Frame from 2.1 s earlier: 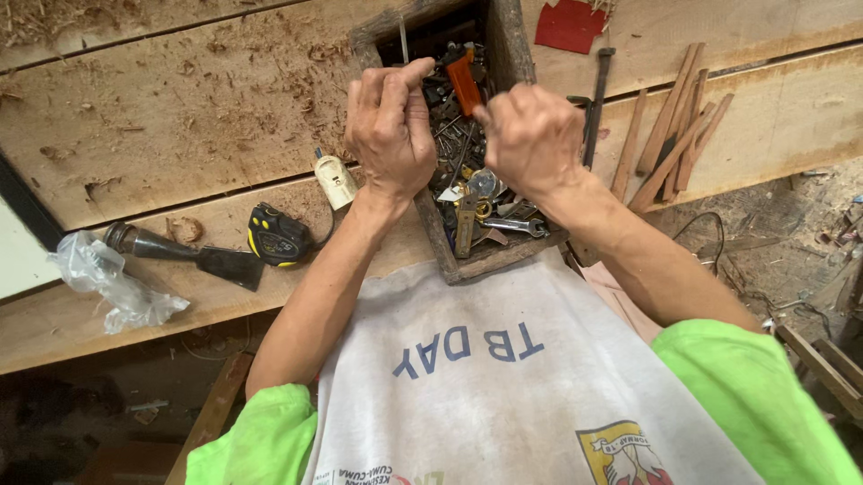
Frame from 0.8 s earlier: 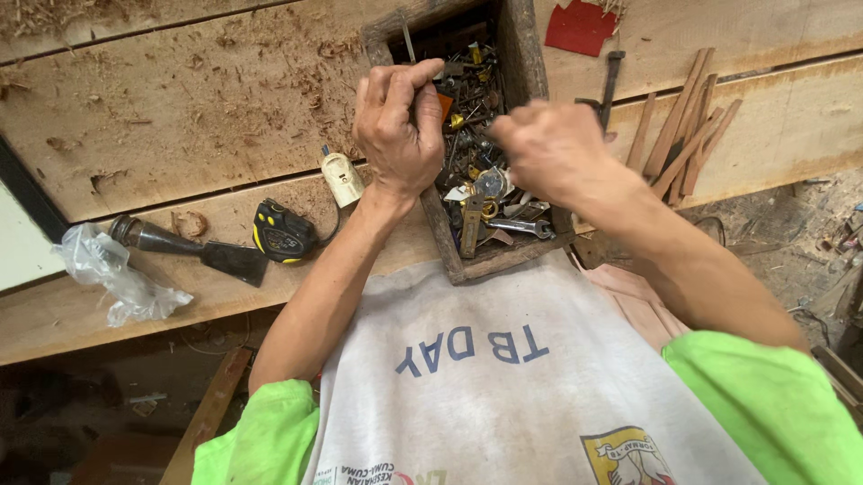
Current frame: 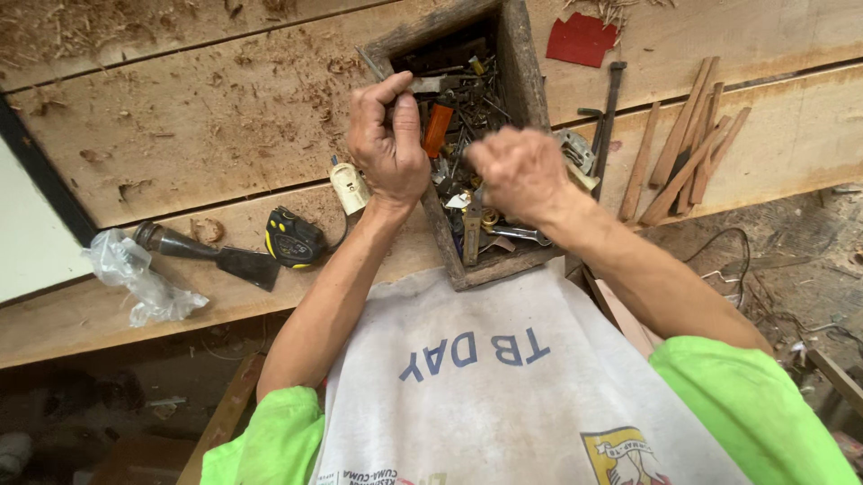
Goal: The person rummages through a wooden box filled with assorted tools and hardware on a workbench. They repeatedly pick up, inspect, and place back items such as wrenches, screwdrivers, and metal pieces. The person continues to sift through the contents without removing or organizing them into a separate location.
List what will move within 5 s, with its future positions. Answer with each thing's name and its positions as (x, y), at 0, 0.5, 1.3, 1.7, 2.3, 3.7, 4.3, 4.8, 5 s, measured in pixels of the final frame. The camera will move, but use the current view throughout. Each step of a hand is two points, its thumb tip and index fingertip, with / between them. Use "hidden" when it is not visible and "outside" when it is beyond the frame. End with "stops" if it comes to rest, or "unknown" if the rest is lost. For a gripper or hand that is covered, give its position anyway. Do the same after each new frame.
flat silver metal strip: (375, 66) (350, 66) (356, 67) (349, 65) (345, 79) hidden (382, 62) (375, 56) (379, 53)
left hand: (402, 96)/(407, 82) (393, 95)/(390, 73) (406, 98)/(389, 75) (403, 94)/(389, 71) (387, 108)/(385, 97) (426, 111)/(425, 86) (421, 90)/(416, 70) stops
right hand: (490, 147)/(479, 149) (516, 117)/(512, 126) (479, 86)/(474, 77) (470, 96)/(463, 79) (478, 107)/(475, 103) (537, 153)/(538, 122) (535, 170)/(519, 159) (547, 166)/(530, 155) (551, 156)/(569, 143)

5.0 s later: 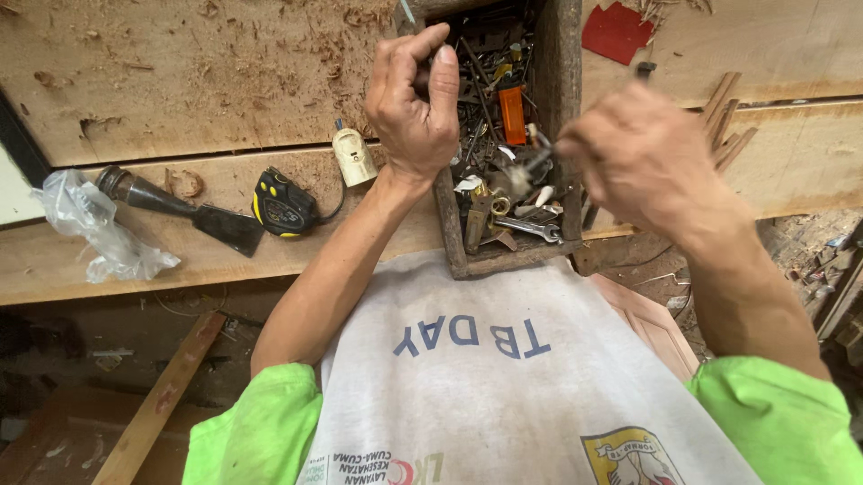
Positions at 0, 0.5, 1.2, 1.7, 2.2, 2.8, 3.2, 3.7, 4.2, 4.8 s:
rusty flat metal bar: (476, 224) (476, 224) (476, 224) (476, 224) (476, 224) (476, 224) (494, 191) (520, 143) (553, 84) (567, 117)
right hand: (567, 149)/(587, 138) (521, 154)/(525, 151) (494, 111)/(514, 124) (519, 95)/(545, 100) (544, 75)/(548, 70) (513, 166)/(478, 130) (520, 84)/(526, 50) (515, 131)/(501, 98) (541, 110)/(551, 104) (572, 117)/(568, 119)

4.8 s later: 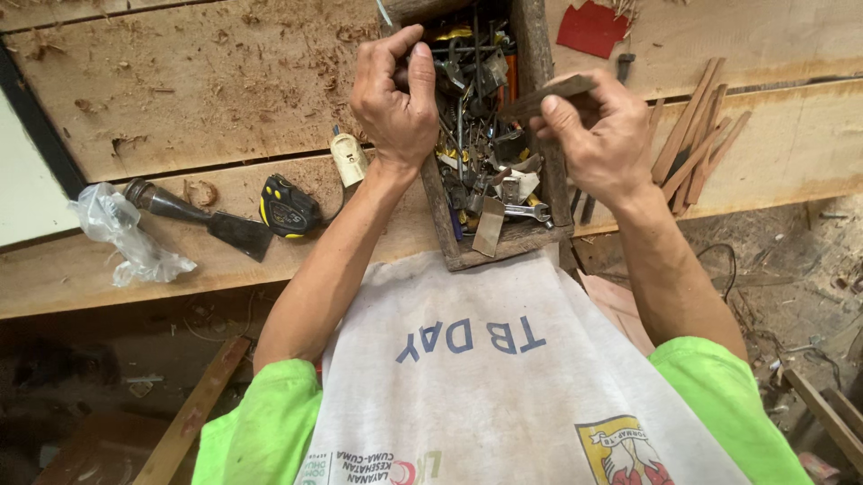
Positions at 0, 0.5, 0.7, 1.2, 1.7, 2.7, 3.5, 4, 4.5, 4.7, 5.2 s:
silver wrench: (522, 210) (522, 210) (522, 210) (522, 210) (508, 173) (481, 98) (476, 65) (486, 77) (467, 80) (469, 89) (469, 89)
flat silver metal strip: (384, 13) (393, 17) (475, 50) (458, 57) (458, 57) hidden hidden hidden hidden hidden hidden
blue plastic lighter: (456, 225) (456, 225) (456, 225) (456, 225) (454, 194) (450, 125) hidden hidden (435, 74) (428, 87) (438, 73)
brass latch plate: (488, 228) (488, 228) (488, 228) (488, 228) (488, 228) (475, 142) hidden hidden hidden hidden hidden
rusty flat metal bar: (543, 97) (457, 72) hidden hidden hidden hidden hidden hidden hidden hidden hidden
left hand: (421, 48)/(418, 33) (412, 63)/(423, 51) (462, 106)/(466, 104) (439, 171)/(461, 124) (450, 189)/(452, 158) (449, 48)/(447, 35) unknown
right hand: (548, 97)/(546, 100) (491, 125)/(498, 104) (497, 98)/(489, 74) (531, 151)/(513, 129) (521, 168)/(507, 156) (472, 85)/(492, 51) (517, 77)/(512, 79) (494, 144)/(496, 106) (503, 185)/(519, 179) (490, 182)/(498, 159) (499, 177)/(510, 171)

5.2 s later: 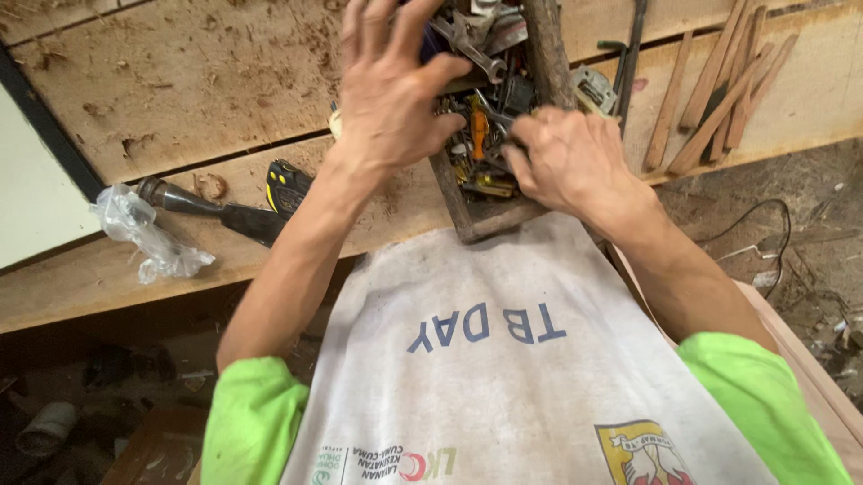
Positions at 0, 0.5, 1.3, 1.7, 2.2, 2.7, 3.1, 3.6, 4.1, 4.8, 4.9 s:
yellow-handled screwdriver: (532, 149) (532, 149) (532, 149) (532, 149) (526, 129) (521, 111) (492, 133) (608, 73) (603, 106) (468, 142) (459, 92)
blue plastic lighter: (431, 43) (440, 43) (456, 42) (456, 42) (456, 42) (456, 42) (456, 42) (450, 31) (445, 22) (422, 26) (424, 28)
long dark metal rod: hidden hidden (504, 93) (466, 51) (421, 31) (418, 42) (420, 74) (422, 21) hidden hidden hidden
right hand: (506, 152)/(518, 144) (476, 158)/(487, 133) (529, 97)/(530, 101) (546, 104)/(536, 74) (504, 135)/(505, 57) (511, 172)/(521, 115) (499, 144)/(493, 108) (600, 102)/(601, 60) (580, 125)/(586, 97) (470, 138)/(474, 123) (466, 104)/(469, 93)

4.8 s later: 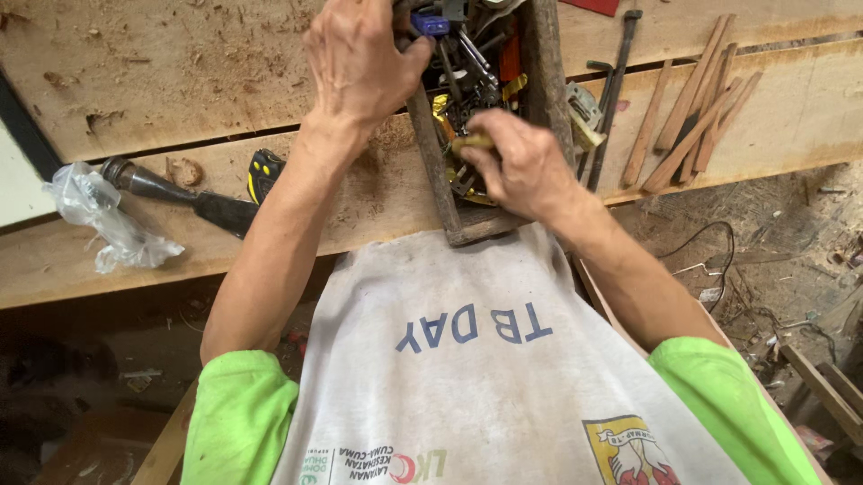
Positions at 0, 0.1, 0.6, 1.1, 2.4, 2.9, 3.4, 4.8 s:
silver wrench: (476, 57) (474, 53) (458, 20) stops
yellow-handled screwdriver: (472, 143) (468, 92) (463, 118) hidden (463, 128) (473, 154) stops
blue plastic lighter: (430, 24) (432, 26) (413, 28) stops
long dark metal rod: hidden hidden (412, 22) (395, 15) (539, 106) hidden hidden hidden
left hand: (408, 23)/(395, 3) (415, 30)/(396, 13) (430, 42)/(406, 38) (385, 39)/(404, 47) (476, 144)/(474, 119) (444, 88)/(472, 5) (456, 3)/outside (407, 27)/(388, 4)
right hand: (469, 141)/(475, 126) (468, 106)/(472, 95) (470, 118)/(479, 106) (482, 129)/(482, 112) (564, 60)/(566, 62) (508, 129)/(514, 115) (507, 117)/(503, 91) (476, 82)/(464, 70)

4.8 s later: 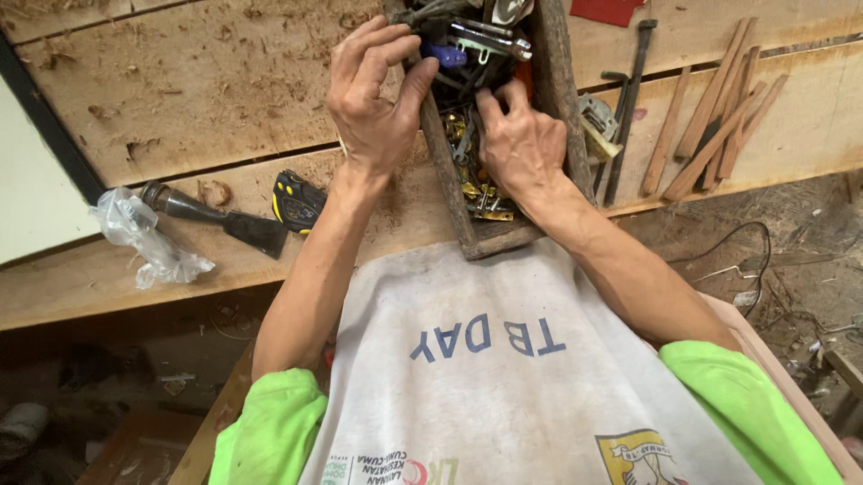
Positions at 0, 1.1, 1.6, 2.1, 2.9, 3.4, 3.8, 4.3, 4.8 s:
small orange-handled screwdriver: (478, 138) (478, 138) (478, 138) (505, 149) (547, 165) (530, 115) (509, 102) (546, 162) (545, 168)
thin dark drill bit: hidden (384, 137) (288, 94) stops
left hand: (432, 57)/(414, 38) (392, 134)/(388, 111) (304, 109)/(293, 95) (418, 132)/(409, 115) (424, 102)/(400, 74) (428, 102)/(417, 86) (424, 104)/(416, 91) (418, 109)/(409, 94) (411, 143)/(408, 133)
right hand: (496, 102)/(484, 91) (409, 171)/(405, 151) (493, 149)/(495, 127) (475, 173)/(464, 123) (535, 171)/(550, 156) (512, 120)/(519, 121) (512, 113)/(518, 113) (470, 176)/(472, 162) (457, 175)/(471, 162)

